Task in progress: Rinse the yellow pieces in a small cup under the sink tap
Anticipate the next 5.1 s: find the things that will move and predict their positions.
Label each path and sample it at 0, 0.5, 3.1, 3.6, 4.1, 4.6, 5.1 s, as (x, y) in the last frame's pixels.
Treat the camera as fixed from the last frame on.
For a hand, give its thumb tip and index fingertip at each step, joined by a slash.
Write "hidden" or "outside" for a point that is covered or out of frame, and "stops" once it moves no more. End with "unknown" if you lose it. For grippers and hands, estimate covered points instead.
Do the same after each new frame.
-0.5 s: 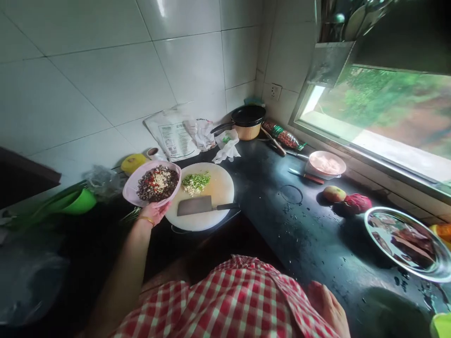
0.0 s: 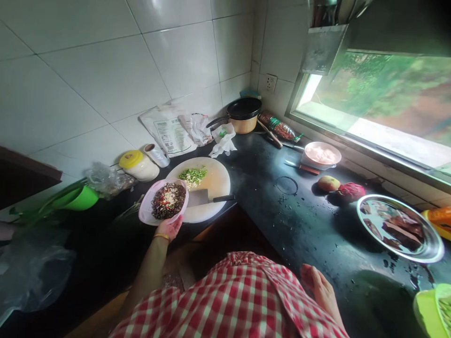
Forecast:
left hand: (173, 218)/(178, 213) (230, 214)/(229, 217) unknown
right hand: (310, 268)/(303, 268) (328, 285)/(324, 296) unknown

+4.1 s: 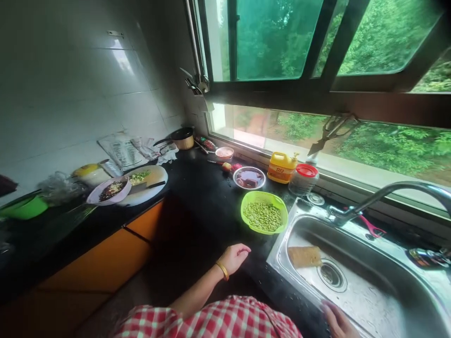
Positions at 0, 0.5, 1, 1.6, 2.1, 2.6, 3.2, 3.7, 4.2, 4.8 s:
small clear plastic container of yellow pieces: outside outside outside outside (394, 312) (364, 289) (369, 297) (364, 274) (367, 264) (362, 263)
left hand: (247, 253)/(250, 253) (286, 245)/(285, 244) (417, 312)/(392, 301) outside (391, 296)/(395, 303) (363, 277)/(364, 281) (378, 284)/(372, 285) (349, 253)/(350, 257) (334, 220)/(333, 211) (351, 244)/(349, 248)
right hand: (323, 306)/(320, 303) outside outside outside (401, 287)/(403, 301) (382, 282)/(386, 294) (381, 285)/(384, 289) (394, 282)/(392, 286) (391, 271)/(389, 275) (394, 270)/(392, 274)

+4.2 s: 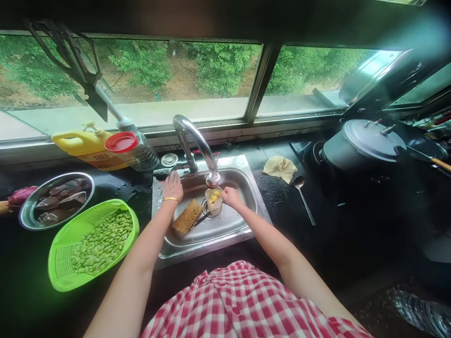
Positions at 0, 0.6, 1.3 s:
left hand: (182, 184)/(179, 173) (201, 193)/(203, 195) (204, 196)/(205, 200)

